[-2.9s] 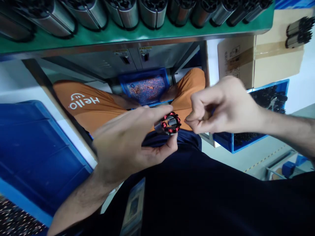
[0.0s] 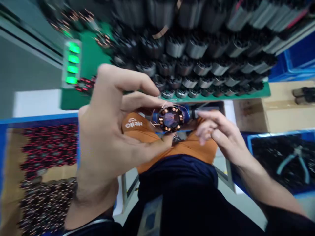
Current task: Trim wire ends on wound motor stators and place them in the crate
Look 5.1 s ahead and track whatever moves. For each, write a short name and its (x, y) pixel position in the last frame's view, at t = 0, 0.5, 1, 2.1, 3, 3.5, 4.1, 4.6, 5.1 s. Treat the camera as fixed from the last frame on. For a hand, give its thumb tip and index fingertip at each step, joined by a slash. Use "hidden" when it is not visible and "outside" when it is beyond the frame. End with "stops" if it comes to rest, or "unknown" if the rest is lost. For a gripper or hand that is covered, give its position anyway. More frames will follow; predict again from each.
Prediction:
copper-wound motor stator: (170, 119) (199, 133) (204, 128) (203, 137) (184, 140) (182, 137) (183, 141) (182, 147) (191, 149)
left hand: (178, 128)/(157, 85) (187, 140)/(193, 132) unknown
right hand: (208, 136)/(198, 118) (206, 131)/(185, 120) (205, 137)/(203, 115) (207, 142)/(200, 117) (207, 124)/(205, 124) (193, 140)/(194, 139) (187, 138)/(184, 133) (191, 150)/(191, 145) (198, 150)/(202, 151)

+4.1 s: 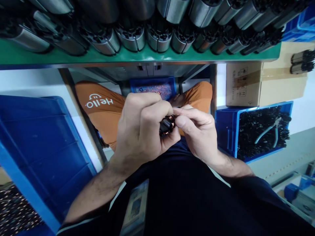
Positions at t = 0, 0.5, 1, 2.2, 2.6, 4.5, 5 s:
copper-wound motor stator: (166, 125) (165, 134) (178, 133) (178, 129) (175, 135) (121, 114) outside
left hand: (180, 122)/(167, 125) (175, 131)/(179, 125) (182, 137)/(180, 128) (173, 138)/(188, 134) (183, 142)/(185, 125) (126, 124)/(117, 120) outside
right hand: (172, 121)/(168, 112) (178, 139)/(178, 131) (187, 137)/(192, 135) (202, 147)/(205, 136) (191, 143)/(213, 148) (205, 137)/(210, 128) (194, 138)/(190, 130)

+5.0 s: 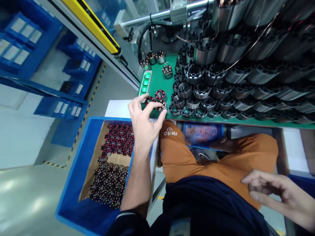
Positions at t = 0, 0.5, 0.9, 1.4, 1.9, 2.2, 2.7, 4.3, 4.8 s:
copper-wound motor stator: (168, 71) (168, 72) (213, 138) (245, 168) (258, 156) (264, 161) (260, 166) (235, 172) (232, 165)
left hand: (165, 110)/(163, 106) (169, 80)/(169, 72) (214, 146)/(214, 103) (230, 185)/(232, 166) (220, 168)/(221, 165) (217, 154)/(219, 152) (227, 152)/(225, 153) (240, 185)/(243, 163) (246, 174)/(239, 156)
right hand: (251, 195)/(245, 182) (240, 207)/(237, 192) (246, 181)/(234, 161) (251, 172)/(229, 147) (273, 165)/(253, 141) (262, 174)/(262, 143) (261, 177)/(251, 145) (263, 162)/(259, 162) (243, 178)/(246, 172)

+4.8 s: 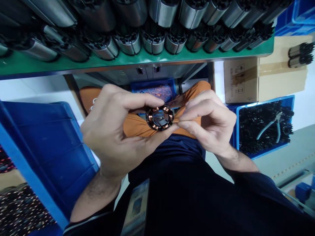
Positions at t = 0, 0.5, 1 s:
copper-wound motor stator: (160, 118) (158, 123) (158, 127)
left hand: (179, 122)/(166, 102) (185, 123)/(162, 121) (173, 123)/(172, 116)
right hand: (176, 129)/(179, 120) (164, 124)/(160, 112) (170, 130)/(172, 121)

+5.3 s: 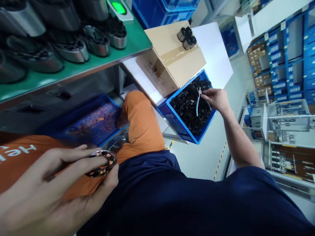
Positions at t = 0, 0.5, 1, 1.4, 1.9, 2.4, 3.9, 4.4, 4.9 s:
wire cutters with light blue handles: (200, 97) (208, 96) (164, 140) (59, 200) (47, 205) (63, 187) (75, 153) (83, 155) (65, 180)
right hand: (201, 95)/(202, 94) (212, 95)/(212, 92) (163, 145)/(154, 135) (97, 198)/outside (76, 199)/outside (76, 182)/outside (87, 163)/(61, 145) (94, 162)/(75, 152) (87, 182)/(47, 178)

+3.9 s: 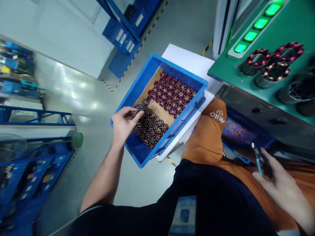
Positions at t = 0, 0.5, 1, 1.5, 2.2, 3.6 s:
red-wound motor stator: (256, 62) (256, 62) (256, 62) (304, 6) (298, 184) outside
copper-wound motor stator: (139, 109) (147, 105) hidden hidden hidden hidden
wire cutters with light blue handles: (257, 158) (255, 162) (249, 163) (259, 179) (307, 208) (308, 200)
left hand: (143, 112)/(139, 112) (150, 107)/(146, 104) (241, 82)/(245, 69) (296, 30)/(296, 30) (309, 205)/(308, 196) outside
right hand: (252, 168)/(259, 147) (250, 171)/(253, 154) (250, 178)/(248, 152) (255, 192)/(255, 169) (295, 221)/(304, 188) (286, 199)/(311, 180)

